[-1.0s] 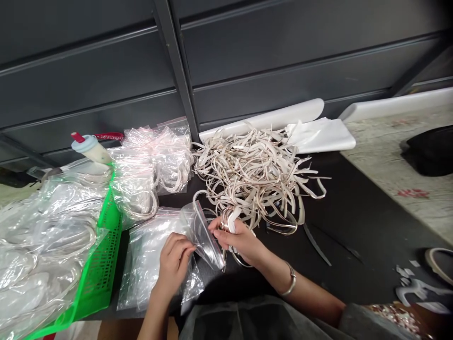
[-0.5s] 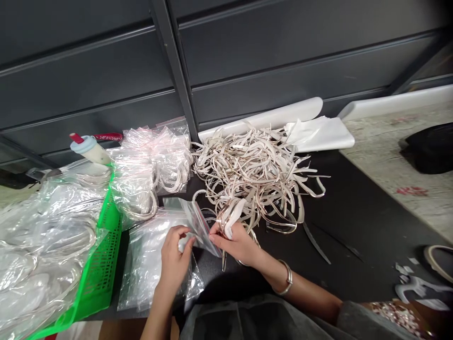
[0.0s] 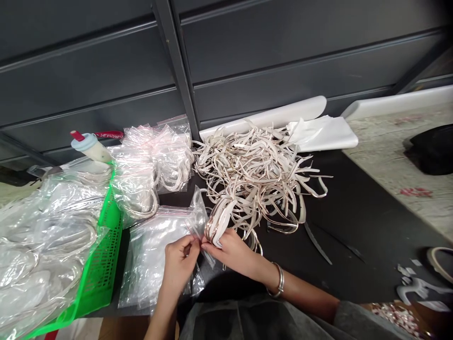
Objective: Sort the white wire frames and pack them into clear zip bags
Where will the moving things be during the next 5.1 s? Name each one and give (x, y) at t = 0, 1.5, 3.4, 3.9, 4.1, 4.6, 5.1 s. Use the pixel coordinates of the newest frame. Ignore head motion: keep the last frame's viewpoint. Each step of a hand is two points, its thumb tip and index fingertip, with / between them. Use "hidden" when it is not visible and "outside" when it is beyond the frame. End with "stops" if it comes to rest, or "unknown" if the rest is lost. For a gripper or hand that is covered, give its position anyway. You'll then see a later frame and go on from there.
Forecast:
clear zip bag: (200, 225) (203, 228) (215, 242) (209, 247) (182, 244) (178, 248) (179, 246)
bunch of white wire frames: (220, 220) (232, 215) (201, 233) (194, 246) (177, 246) (186, 261) (188, 251)
left hand: (198, 239)/(203, 244) (203, 232)/(198, 243) (249, 291)/(241, 264) (190, 249)/(193, 243) (170, 241)/(173, 238) (157, 246)/(159, 240) (157, 244)/(156, 244)
right hand: (203, 244)/(203, 247) (216, 231)/(216, 240) (205, 230)/(189, 228) (193, 255)/(197, 256) (195, 256)/(196, 260) (194, 227)/(194, 231) (202, 225)/(196, 217)

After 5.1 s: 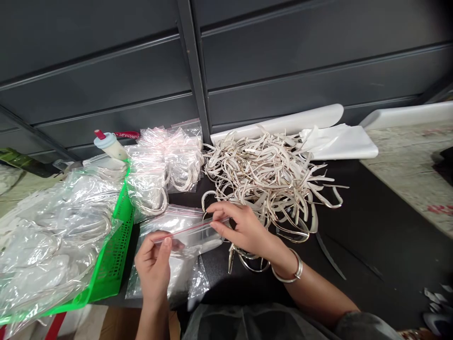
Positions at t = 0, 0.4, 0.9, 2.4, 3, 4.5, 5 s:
clear zip bag: (190, 242) (185, 252) (191, 238) (185, 159) (184, 157) (179, 167) (179, 167)
bunch of white wire frames: (198, 247) (191, 252) (199, 241) (185, 170) (185, 169) (179, 182) (179, 182)
bunch of white wire frames: hidden hidden hidden hidden hidden (249, 183) (191, 165)
left hand: (169, 237)/(168, 238) (184, 239)/(185, 241) (187, 233)/(183, 218) (189, 186)/(194, 176) (190, 183)/(195, 174) (231, 185)/(241, 184) (199, 172)/(207, 175)
right hand: (213, 223)/(207, 215) (193, 238)/(201, 240) (216, 225)/(215, 229) (314, 265)/(331, 253) (338, 265)/(315, 260) (275, 161)/(267, 172) (258, 159)/(252, 157)

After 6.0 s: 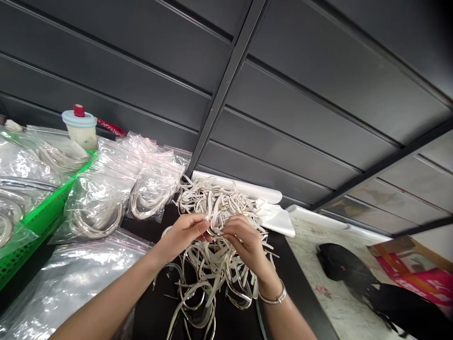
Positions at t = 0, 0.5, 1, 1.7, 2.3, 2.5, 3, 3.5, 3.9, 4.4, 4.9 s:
bunch of white wire frames: (213, 218) (201, 208) (199, 204) (219, 232) (218, 231) (217, 230) (222, 224) (215, 221) (209, 215) (218, 224) (214, 220)
left hand: (213, 221)/(216, 230) (205, 215)/(207, 220) (204, 212)/(207, 214) (215, 223)/(218, 228) (216, 222)/(217, 229) (218, 224)/(217, 228) (222, 226)/(225, 229) (218, 223)/(220, 219) (212, 218)/(214, 214) (217, 221)/(222, 221) (217, 223)/(218, 216)
right hand: (225, 234)/(221, 235) (241, 227)/(238, 226) (252, 228)/(249, 235) (239, 245)/(234, 246) (235, 241)/(229, 243) (232, 241)/(226, 239) (224, 244)/(219, 245) (231, 229)/(226, 224) (247, 223)/(246, 230) (237, 235)/(235, 235) (228, 233)/(224, 235)

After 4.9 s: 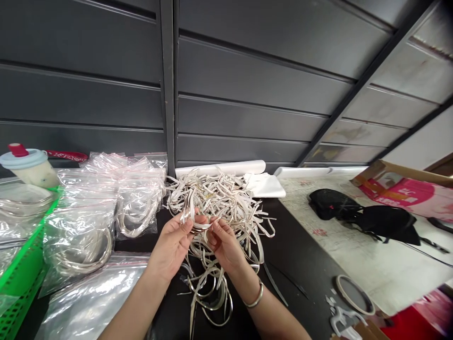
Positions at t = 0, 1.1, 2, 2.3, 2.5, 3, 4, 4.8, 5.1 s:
bunch of white wire frames: (196, 215) (186, 205) (149, 200) (142, 194) (159, 187) (142, 267) (197, 295) (195, 333) (192, 329)
left hand: (195, 219)/(196, 210) (192, 218)/(197, 212) (158, 214)/(158, 209) (154, 207)/(152, 203) (165, 195)/(166, 194) (145, 277)/(145, 273) (131, 314)/(121, 307) outside/(198, 320) outside/(195, 319)
right hand: (214, 222)/(212, 224) (209, 204)/(213, 213) outside/(126, 323) outside outside (166, 321)/(167, 296) (201, 305)/(194, 298) outside outside

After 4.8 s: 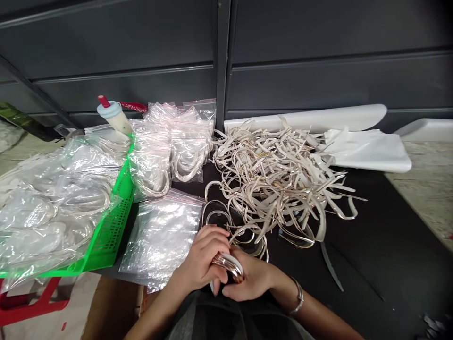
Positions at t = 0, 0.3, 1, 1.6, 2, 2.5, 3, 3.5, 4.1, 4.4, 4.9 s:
bunch of white wire frames: (228, 264) (226, 261) (232, 241) (239, 229) (224, 238) (223, 238) (224, 239) (224, 241) (229, 233) (232, 248) (223, 233)
clear zip bag: (166, 236) (166, 236) (173, 237) (208, 244) (207, 250) (208, 248) (208, 247) (206, 250) (207, 246) (206, 234) (211, 224)
left hand: (225, 285)/(232, 257) (224, 274)/(230, 255) (173, 225)/(172, 228) (193, 241)/(194, 244) (212, 240)/(210, 245) (212, 239)/(214, 248) (213, 241)/(216, 249) (206, 236)/(205, 224) (195, 228)/(196, 227) (190, 224)/(193, 222) (216, 247)/(224, 238)
right hand: (225, 288)/(224, 290) (219, 286)/(216, 289) (219, 259)/(220, 258) (224, 236)/(226, 242) (213, 246)/(222, 253) (209, 251)/(219, 255) (209, 253)/(219, 255) (210, 255)/(217, 259) (220, 241)/(223, 247) (221, 259)/(219, 257) (213, 249)/(205, 224)

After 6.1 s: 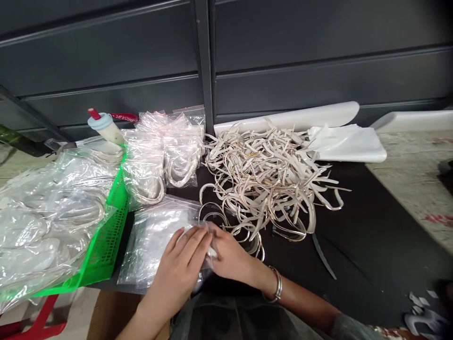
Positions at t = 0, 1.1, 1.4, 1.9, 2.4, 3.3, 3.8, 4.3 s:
bunch of white wire frames: (210, 247) (214, 250) (206, 246) (196, 249) (191, 252) (201, 249) (182, 230) (155, 191)
clear zip bag: (201, 246) (202, 263) (197, 259) (188, 262) (184, 249) (195, 244) (180, 218) (147, 170)
left hand: (196, 253)/(212, 235) (204, 235)/(216, 229) (182, 220)/(197, 214) (165, 232)/(182, 220) (163, 236)/(178, 216) (180, 228)/(183, 229) (168, 202)/(171, 207) (163, 153)/(149, 144)
right hand: (203, 253)/(191, 246) (210, 228)/(216, 237) (221, 234)/(216, 220) (211, 229)/(212, 229) (206, 235)/(208, 240) (214, 224)/(217, 228) (247, 221)/(241, 220) (259, 229)/(252, 230)

